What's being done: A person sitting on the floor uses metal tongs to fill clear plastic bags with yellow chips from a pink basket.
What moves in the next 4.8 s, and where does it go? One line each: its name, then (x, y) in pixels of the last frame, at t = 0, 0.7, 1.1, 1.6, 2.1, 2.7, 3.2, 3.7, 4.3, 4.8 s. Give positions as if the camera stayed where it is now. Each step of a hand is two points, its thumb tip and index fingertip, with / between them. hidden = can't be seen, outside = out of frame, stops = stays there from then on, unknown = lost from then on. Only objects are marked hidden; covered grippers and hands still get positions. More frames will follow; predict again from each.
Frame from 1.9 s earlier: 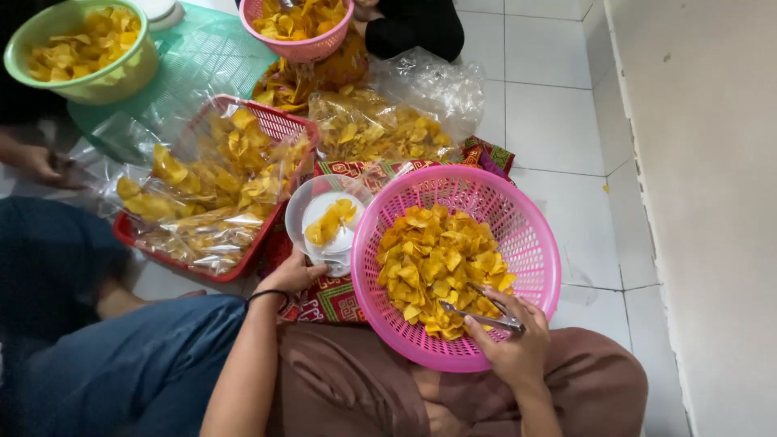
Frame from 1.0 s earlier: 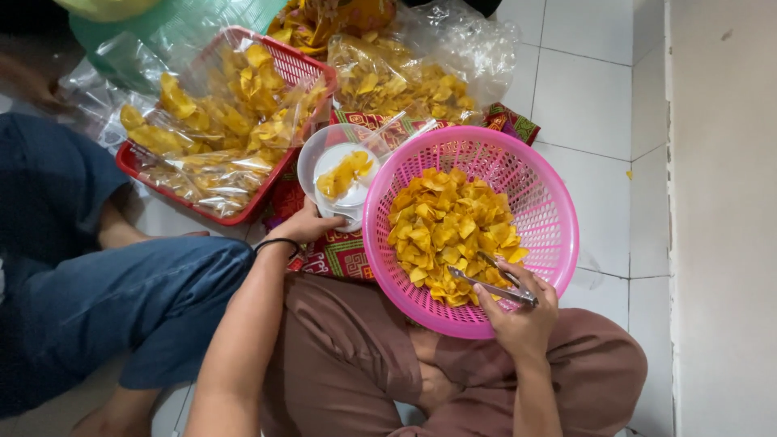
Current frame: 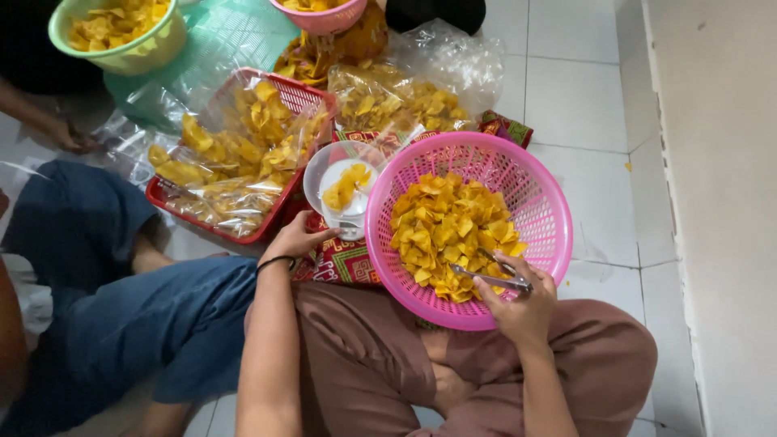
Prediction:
metal tongs: (498, 274) (495, 264) (487, 250) (523, 253) (482, 270) (486, 275) (481, 261) (500, 257) (483, 278) (509, 258)
small clear plastic bag of chips: (352, 182) (352, 182) (338, 159) (349, 145) (367, 132) (453, 181) (444, 175) (451, 204) (460, 223) (430, 184)
left hand: (340, 234)/(315, 216) (338, 160)/(312, 133) (347, 177)/(308, 146) (345, 158)/(328, 156) (377, 159)/(363, 143) (439, 215)/(436, 187) (435, 206)/(430, 169) (434, 226)/(438, 192) (435, 237)/(425, 221) (432, 214)/(424, 177)
right hand: (472, 282)/(495, 262) (473, 272)/(510, 234) (468, 263)/(492, 223) (498, 262)/(533, 226) (470, 283)/(487, 242) (460, 279)/(488, 240) (459, 261)/(485, 219) (485, 265)/(504, 252) (471, 287)/(490, 255) (490, 271)/(518, 236)

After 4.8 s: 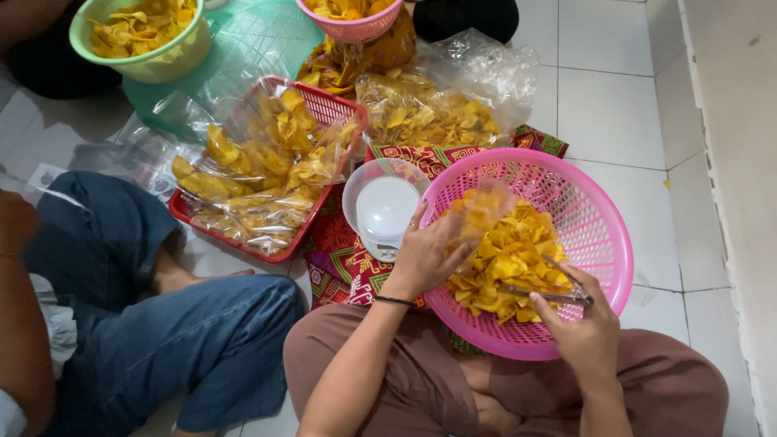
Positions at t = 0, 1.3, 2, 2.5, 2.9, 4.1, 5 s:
metal tongs: (556, 289) (505, 262) (486, 258) (529, 240) (542, 260) (553, 293) (554, 294)
small clear plastic bag of chips: (478, 212) (452, 203) (462, 205) (464, 203) (463, 201) (468, 205) (472, 203)
right hand: (534, 303)/(566, 266) (489, 273)/(505, 238) (471, 267)/(489, 229) (503, 247)/(536, 222) (514, 273)/(522, 256) (526, 302)/(561, 262) (527, 302)/(563, 262)

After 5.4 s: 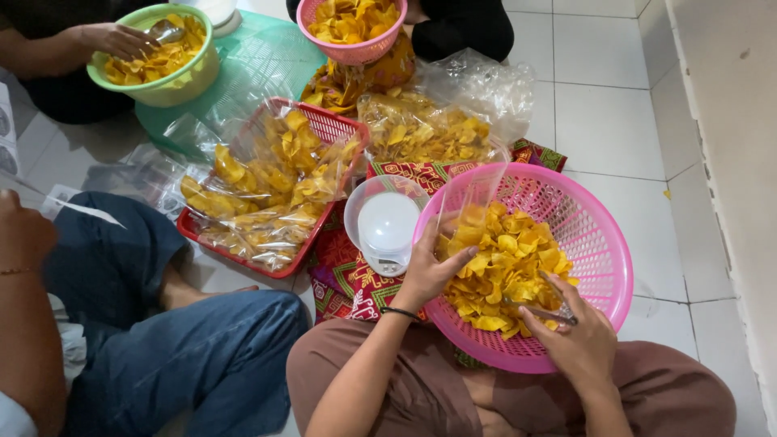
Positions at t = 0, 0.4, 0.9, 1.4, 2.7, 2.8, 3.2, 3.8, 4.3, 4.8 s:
metal tongs: (550, 307) (586, 308) (709, 318) (734, 291) (739, 304) (727, 308) (532, 298) (590, 285) (505, 298) (536, 295)
small clear plastic bag of chips: (465, 216) (475, 216) (494, 232) (500, 238) (492, 233) (477, 220) (431, 197) (429, 195) (435, 197) (435, 199)
left hand: (474, 251)/(461, 213) (476, 253)/(460, 212) (479, 261)/(458, 216) (482, 266)/(461, 217) (477, 261)/(458, 224) (470, 253)/(454, 235) (457, 246)/(437, 216) (452, 239)/(444, 211) (458, 240)/(450, 215) (457, 242)/(450, 219)
right hand: (523, 314)/(552, 273) (560, 304)/(564, 286) (673, 301)/(693, 286) (681, 276)/(710, 253) (713, 299)/(727, 272) (703, 303)/(712, 281) (498, 306)/(522, 258) (556, 281)/(575, 257) (488, 309)/(499, 271) (507, 306)/(516, 276)

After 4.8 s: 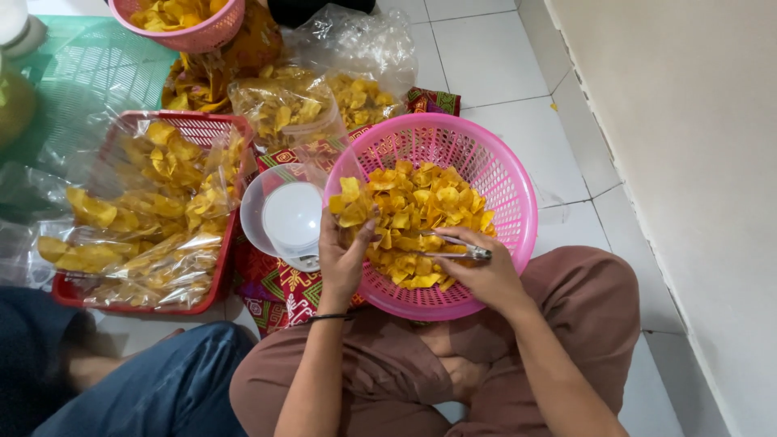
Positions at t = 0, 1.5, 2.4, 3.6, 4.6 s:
metal tongs: (459, 249) (578, 275) (584, 258) (495, 245) (494, 244)
small clear plastic bag of chips: (336, 185) (409, 205) (393, 189) (307, 212) (307, 212)
left hand: (371, 222)/(357, 201) (389, 240)/(366, 201) (381, 228)/(359, 208) (316, 267)/(291, 258) (315, 274)/(293, 262)
right hand: (436, 267)/(437, 237) (533, 263)/(559, 248) (543, 262)/(586, 228) (473, 254)/(483, 226) (473, 255)/(482, 225)

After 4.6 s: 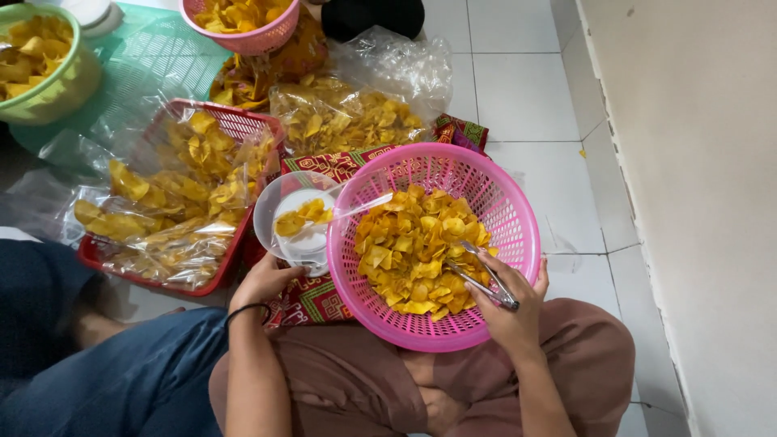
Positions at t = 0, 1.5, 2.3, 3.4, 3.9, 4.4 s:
left hand: (310, 274)/(293, 259) (313, 271)/(293, 253) (314, 272)/(293, 254) (331, 270)/(296, 258) (225, 254)/(204, 234) (325, 244)/(308, 200)

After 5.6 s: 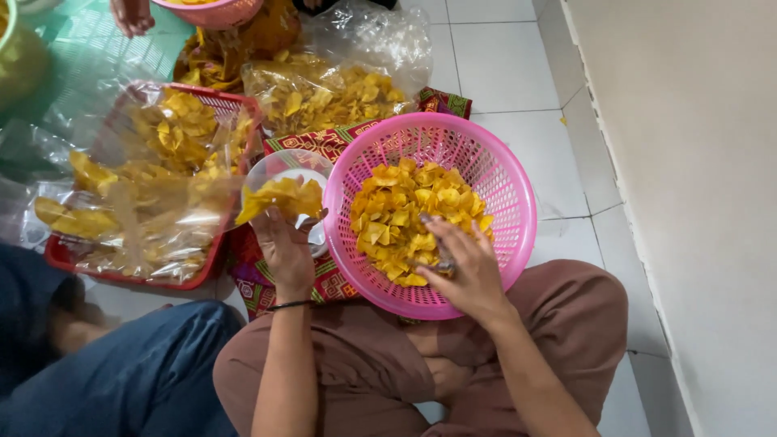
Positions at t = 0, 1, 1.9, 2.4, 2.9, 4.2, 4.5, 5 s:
metal tongs: (442, 257) (459, 234) (491, 249) (511, 242) (514, 237) (605, 257) (578, 261) (572, 258)
small clear plastic bag of chips: (267, 200) (334, 224) (342, 215) (347, 216) (357, 215) (415, 223) stops
left hand: (271, 214)/(263, 193) (380, 234)/(348, 207) (382, 229)/(366, 223) (383, 232)/(365, 222) (389, 233)/(360, 202) (388, 236)/(377, 202) (386, 240)/(379, 201) (385, 244)/(378, 201)
right hand: (416, 271)/(426, 223) (437, 256)/(452, 215) (473, 265)/(493, 236) (484, 247)/(501, 232) (490, 248)/(511, 218) (596, 274)/(623, 245) (567, 285)/(599, 245) (555, 285)/(591, 243)

